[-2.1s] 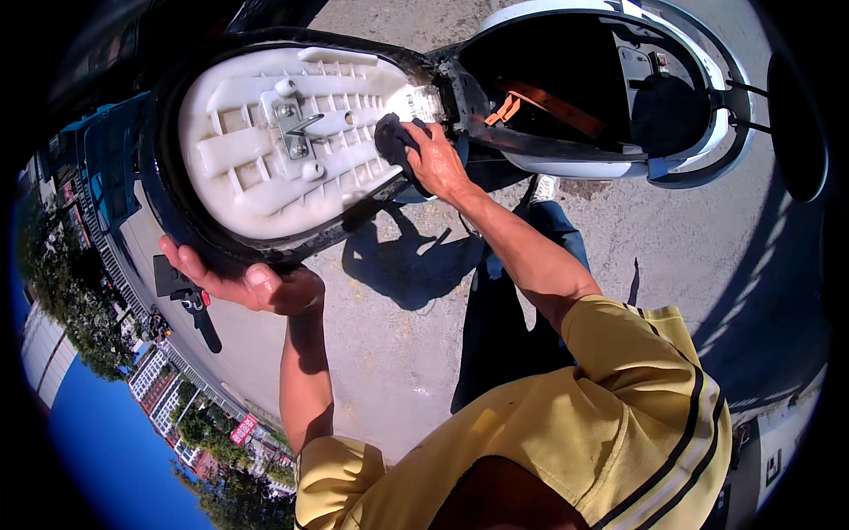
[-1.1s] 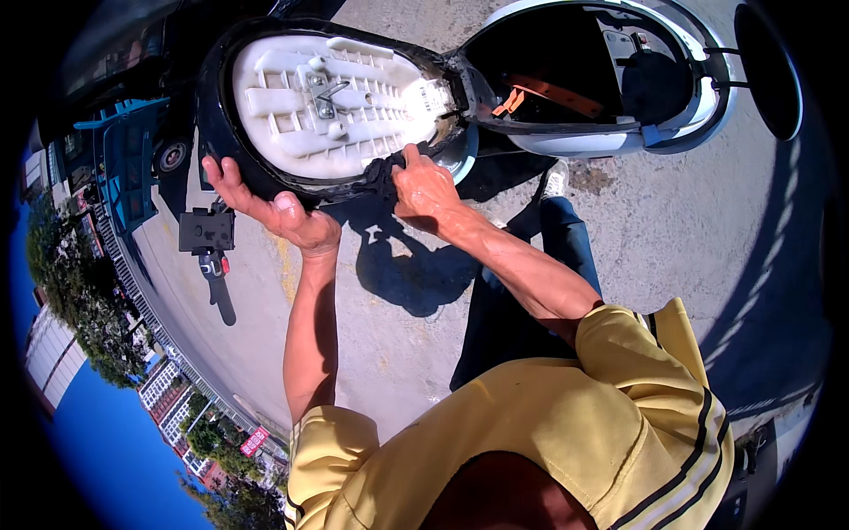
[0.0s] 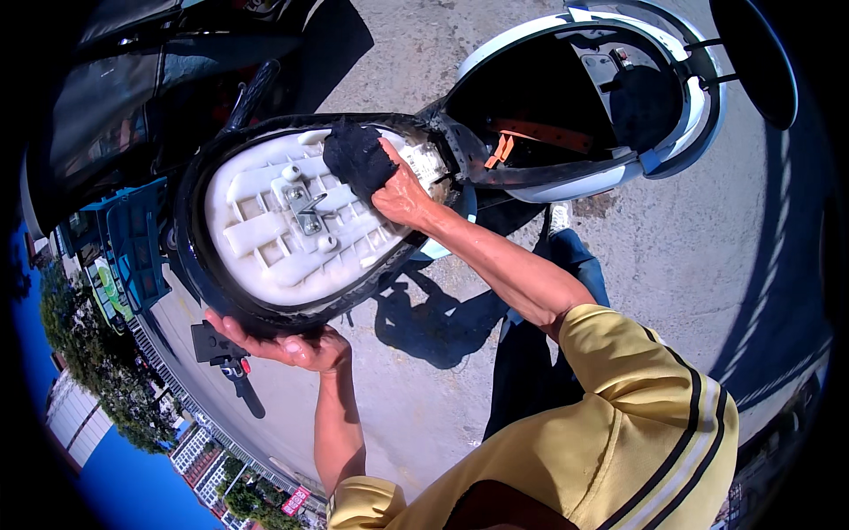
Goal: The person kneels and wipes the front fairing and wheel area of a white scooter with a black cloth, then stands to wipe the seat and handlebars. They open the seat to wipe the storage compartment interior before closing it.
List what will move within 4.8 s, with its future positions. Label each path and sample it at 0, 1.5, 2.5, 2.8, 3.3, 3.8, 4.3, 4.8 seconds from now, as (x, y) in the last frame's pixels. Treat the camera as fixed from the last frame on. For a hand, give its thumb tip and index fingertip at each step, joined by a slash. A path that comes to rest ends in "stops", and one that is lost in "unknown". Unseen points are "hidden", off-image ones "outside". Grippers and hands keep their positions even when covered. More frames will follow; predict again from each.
black cloth: (356, 155) (439, 249) (458, 262) (300, 261) (400, 148) (368, 187) (386, 176) (408, 182)
left hand: (283, 351)/(215, 319) (441, 259)/(425, 242) (448, 308)/(436, 277) (252, 346)/(188, 329) (228, 315)/(193, 292) (234, 317)/(196, 299) (229, 323)/(198, 300) (229, 324)/(197, 302)
right hand: (356, 178)/(344, 153) (440, 287)/(440, 267) (466, 237)/(451, 215) (322, 279)/(299, 243) (388, 177)/(389, 162) (351, 199)/(356, 186) (377, 191)/(381, 168) (420, 190)/(408, 168)

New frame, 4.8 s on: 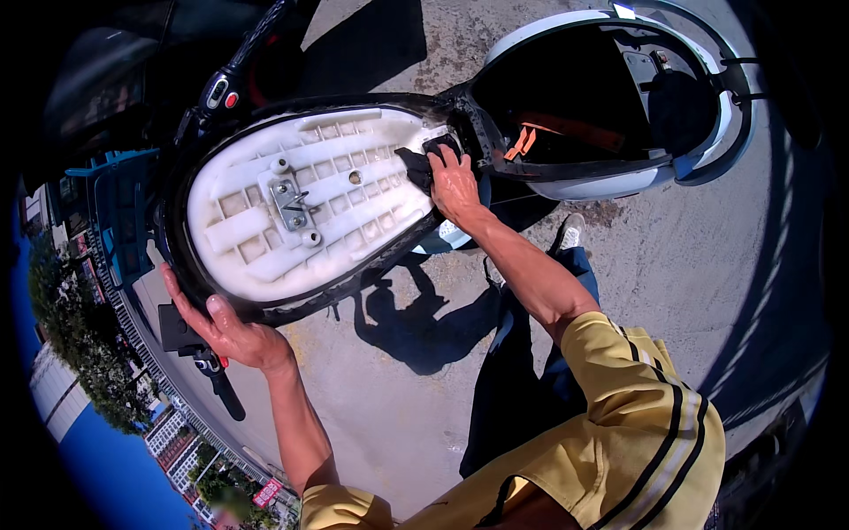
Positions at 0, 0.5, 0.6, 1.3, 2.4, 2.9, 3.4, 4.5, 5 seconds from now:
black cloth: (424, 162) (419, 122) (404, 112) (399, 111) (442, 163) (403, 190) (414, 202) (645, 188) (656, 58)
left hand: (204, 298)/(169, 267) (210, 294)/(170, 267) (208, 293)/(169, 266) (205, 292)/(168, 268) (206, 286)/(171, 263) (210, 286)/(175, 254) (206, 294)/(176, 256) (631, 195)/(610, 147) (675, 110)/(680, 84)
right hand: (437, 172)/(426, 147) (417, 137)/(423, 112) (409, 130)/(417, 109) (412, 136)/(412, 110) (437, 192)/(437, 179) (412, 211)/(410, 186) (418, 212)/(414, 189) (707, 185)/(690, 150) unknown

